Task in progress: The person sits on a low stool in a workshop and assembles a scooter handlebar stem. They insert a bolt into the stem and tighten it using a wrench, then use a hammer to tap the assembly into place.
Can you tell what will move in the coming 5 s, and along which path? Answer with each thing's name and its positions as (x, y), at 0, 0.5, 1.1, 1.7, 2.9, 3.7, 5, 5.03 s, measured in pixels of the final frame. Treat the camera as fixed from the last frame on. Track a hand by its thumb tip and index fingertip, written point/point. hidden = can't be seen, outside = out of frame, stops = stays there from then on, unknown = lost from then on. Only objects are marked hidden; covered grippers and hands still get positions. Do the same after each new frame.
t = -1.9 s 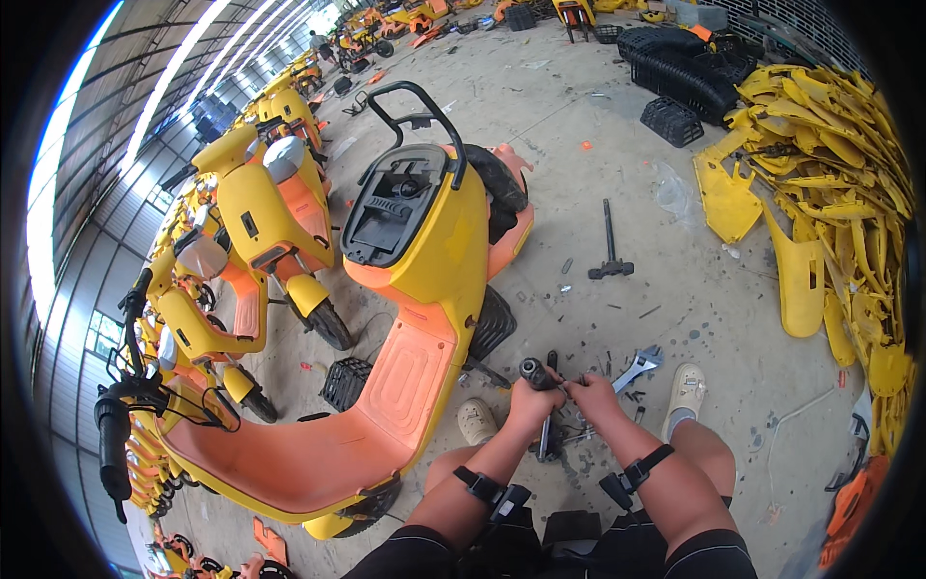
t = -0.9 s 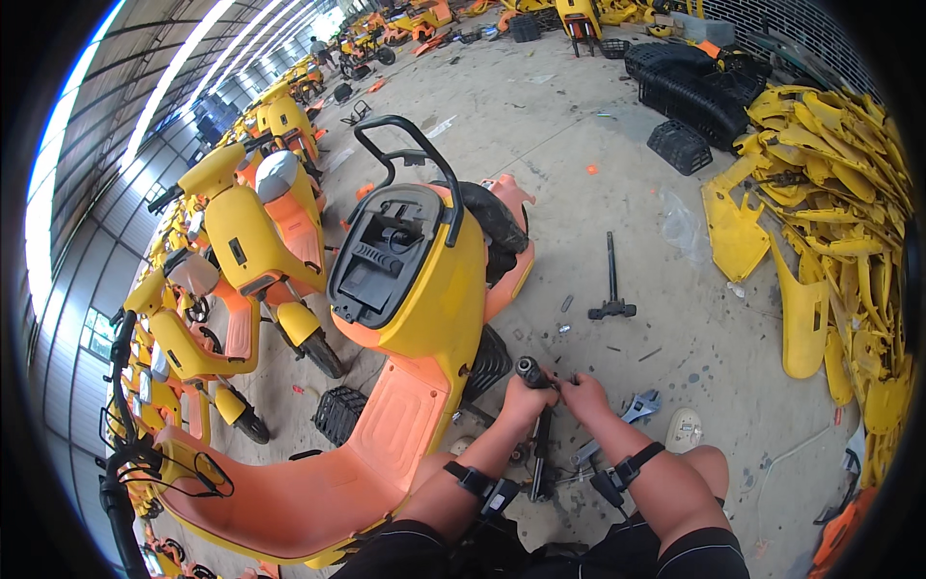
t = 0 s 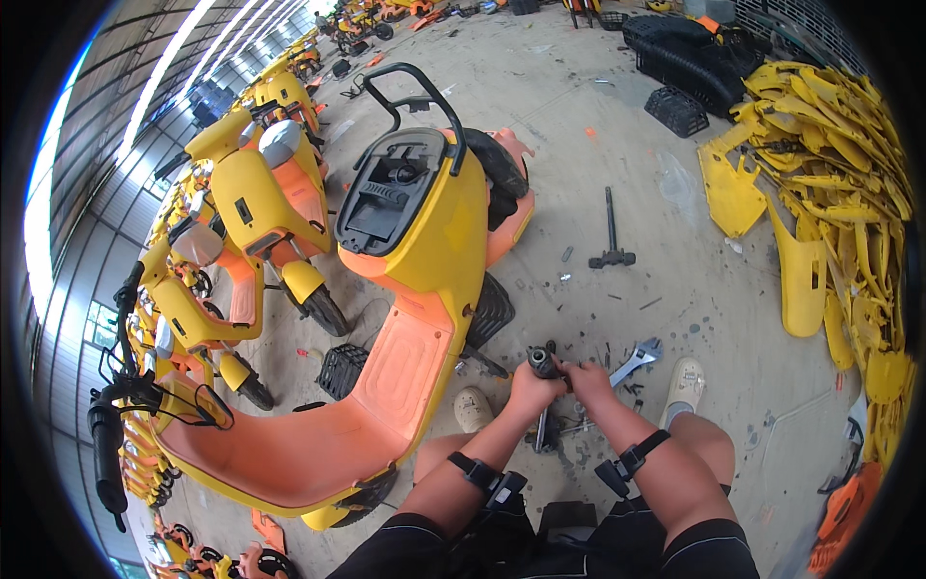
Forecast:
black and chrome fork leg with orange reflector: (546, 363) (550, 388) (551, 379) (550, 332) (534, 352) (533, 397) (518, 392) (519, 392)
left hand: (563, 386)/(561, 370) (567, 415)/(566, 397) (568, 403)/(566, 385) (568, 356)/(566, 339) (545, 373)/(547, 356) (552, 417)/(549, 400) (547, 410)/(538, 391) (548, 409)/(539, 391)
right hand: (563, 366)/(566, 376) (570, 394)/(574, 400) (570, 380)/(572, 389) (569, 343)/(570, 349) (552, 359)/(554, 363) (573, 390)/(568, 400) (638, 424)/(626, 427) (638, 425)/(626, 428)

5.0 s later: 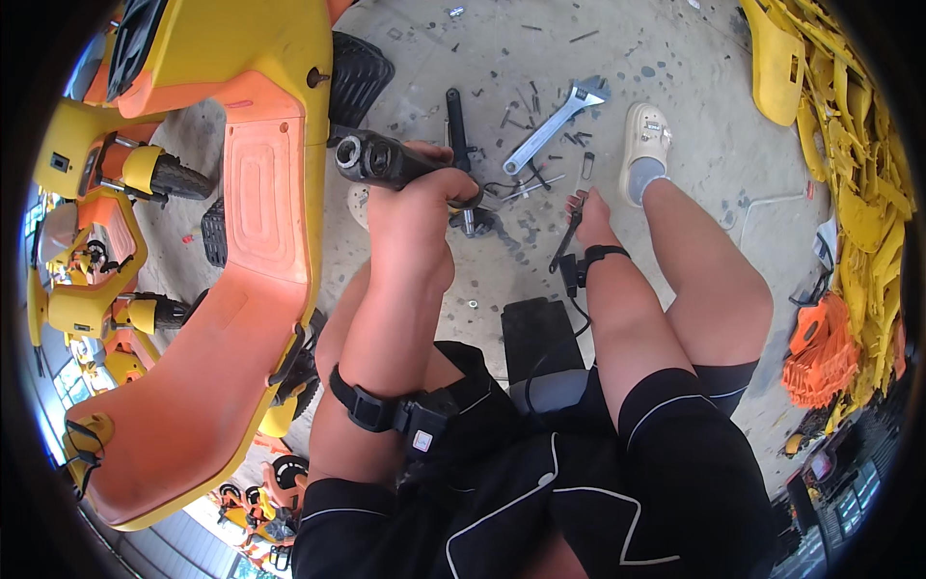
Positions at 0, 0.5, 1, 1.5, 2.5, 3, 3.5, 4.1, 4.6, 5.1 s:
black and chrome fork leg with orange reflector: (405, 165) (428, 186) (431, 175) (447, 130) (397, 179) (390, 186) (392, 191) (394, 198) (397, 214) (399, 231)
left hand: (469, 183)/(442, 153) (485, 208)/(460, 171) (492, 196)/(465, 161) (493, 163)/(484, 132) (437, 190)/(419, 181) (432, 191)/(430, 197) (451, 185)/(451, 191) (441, 206)/(430, 203) (430, 216)/(428, 218) (441, 229)/(437, 228)
right hand: (591, 187)/(576, 191) (559, 175)/(558, 182) (564, 155)/(559, 171) (536, 199)/(542, 198) unknown

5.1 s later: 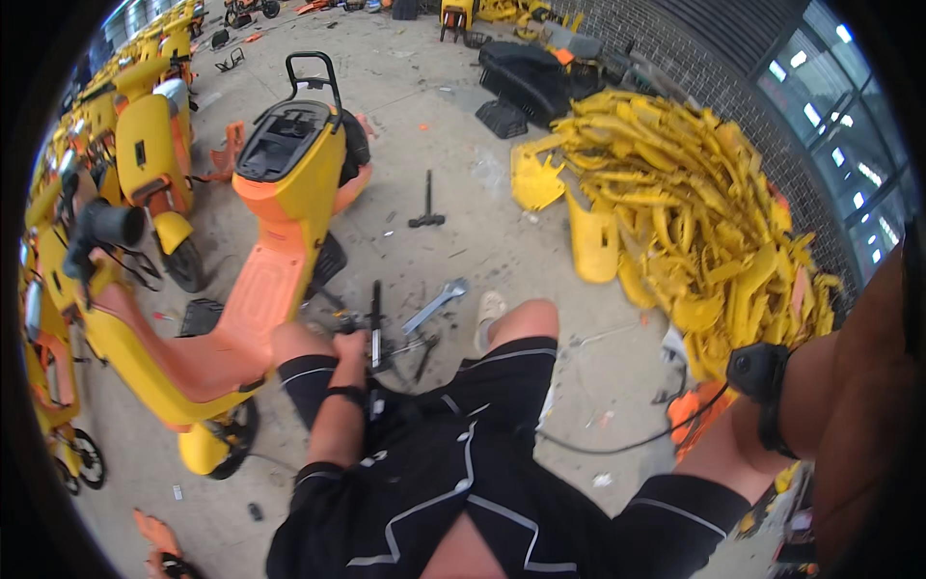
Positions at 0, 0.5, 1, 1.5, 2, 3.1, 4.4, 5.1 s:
black and chrome fork leg with orange reflector: (347, 327) (365, 316) (349, 317) (366, 322) (341, 322) hidden (373, 314) (348, 315)
left hand: (368, 331)/(366, 331) (355, 334)/(350, 335) (374, 309)/(366, 309) (377, 325)/(372, 326) (356, 325)/(353, 325) (362, 325)/(355, 320) (374, 333)/(365, 331) (369, 307)/(364, 315)
right hand: (814, 247)/(836, 226) (790, 250)/(814, 231) (786, 269)/(815, 250) (795, 261)/(823, 240) (780, 203)/(804, 177) (788, 231)/(822, 202) unknown

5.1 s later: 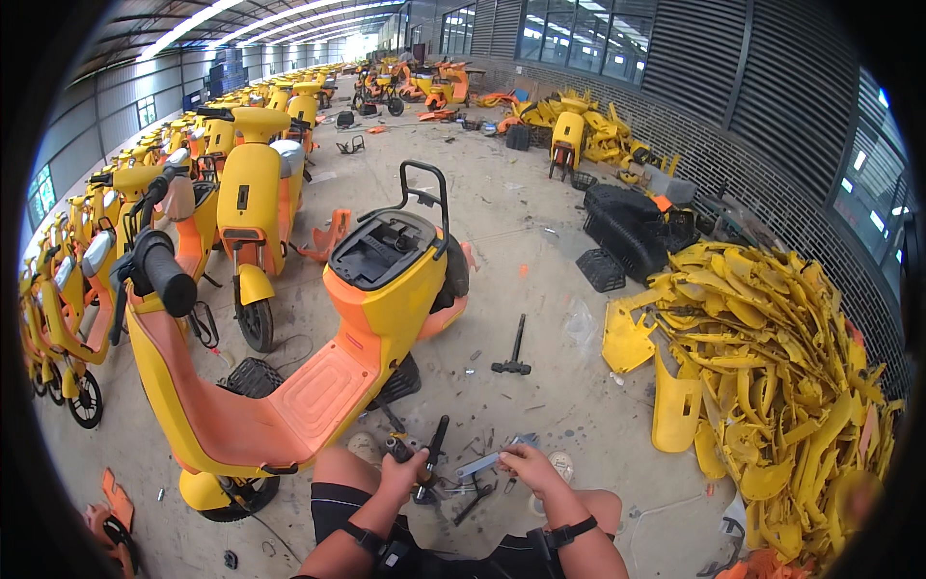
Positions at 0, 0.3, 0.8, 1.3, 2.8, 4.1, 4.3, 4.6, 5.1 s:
black and chrome fork leg with orange reflector: (401, 452) (433, 432) (473, 414) (483, 424) (474, 486) (449, 413) stops
small thin metal bolt: (502, 455) hidden hidden hidden hidden (515, 411) (518, 407) (516, 403) hidden
left hand: (425, 451)/(418, 456) (432, 406)/(431, 411) (433, 402)/(457, 407) (456, 412)/(458, 414) (479, 490)/(477, 476) (461, 415)/(444, 416) (460, 415)/(446, 413) stops
right hand: (501, 456)/(500, 450) (456, 469)/(470, 448) (471, 458)/(479, 468) (470, 448)/(470, 455) (475, 474)/(463, 480) (522, 414)/(514, 420) (523, 408)/(516, 413) (523, 400)/(516, 404) (499, 401)/(496, 405)

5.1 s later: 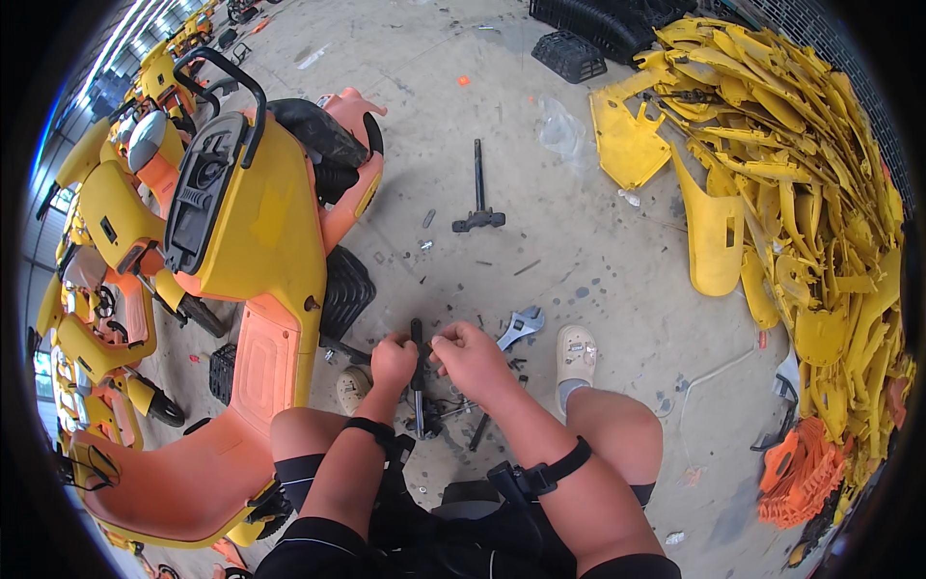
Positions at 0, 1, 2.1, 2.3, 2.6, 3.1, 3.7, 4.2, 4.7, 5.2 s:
black and chrome fork leg with orange reflector: (402, 342) (390, 331) (385, 325) (382, 313) (396, 316) (429, 338) (442, 337) stops
black and chrome fork leg: (418, 376) (418, 376) (416, 382) (413, 396) (456, 364) (438, 354) (457, 330) (479, 327) (467, 312) (480, 316)
left hand: (410, 343)/(407, 338) (395, 329)/(399, 331) (384, 323)/(389, 325) (391, 308)/(392, 307) (410, 304)/(402, 308) (443, 326)/(435, 330) (449, 335)/(445, 334) (447, 330)/(444, 331) stops
right hand: (438, 340)/(439, 341) (425, 434)/(436, 433) (422, 414)/(431, 414) (445, 435)/(457, 436) (498, 434)/(513, 425) (481, 423)/(489, 418) (478, 414)/(486, 411) (490, 414)/(495, 406) (479, 412)/(485, 403) (482, 408)/(489, 398)

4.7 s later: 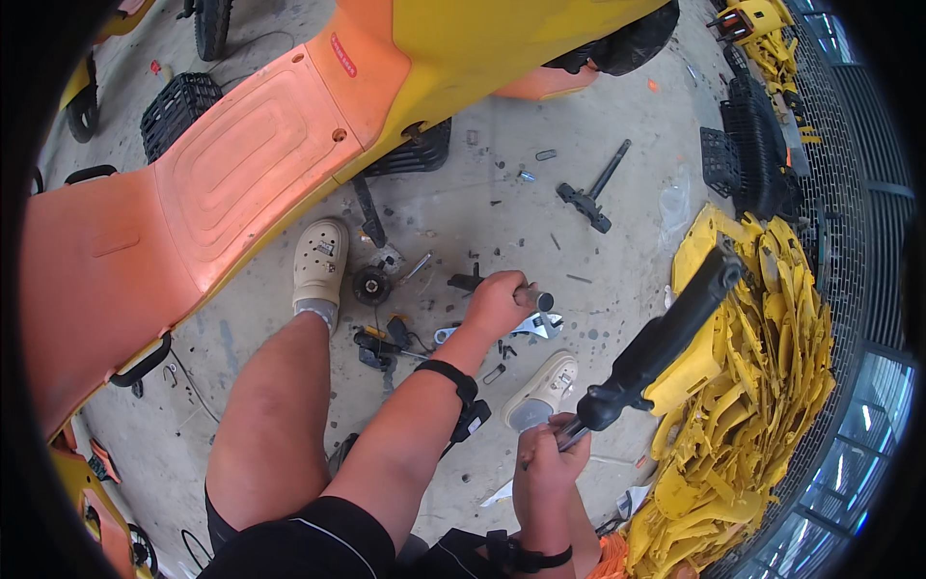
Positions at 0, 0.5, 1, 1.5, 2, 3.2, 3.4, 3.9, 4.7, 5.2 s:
black and chrome fork leg: (647, 355) (659, 373) (638, 353) (601, 336) (634, 354) (603, 339) (656, 355) (663, 367) (581, 360) (632, 366)
left hand: (527, 292)/(519, 291) (530, 295)/(523, 296) (532, 290)/(523, 291) (537, 293)/(525, 296) (530, 292)/(525, 295) (517, 275)/(514, 277) (517, 279)/(513, 281) (522, 291)/(515, 282) (503, 291)/(495, 271) (502, 287)/(490, 266)
right hand: (534, 426)/(543, 419) (540, 424)/(549, 416) (531, 422)/(537, 414) (527, 418)/(532, 413) (535, 418)/(543, 413) (536, 414)/(543, 409) (537, 415)/(543, 413) (553, 449)/(556, 420) (522, 426)/(522, 435) (546, 416)/(556, 413)

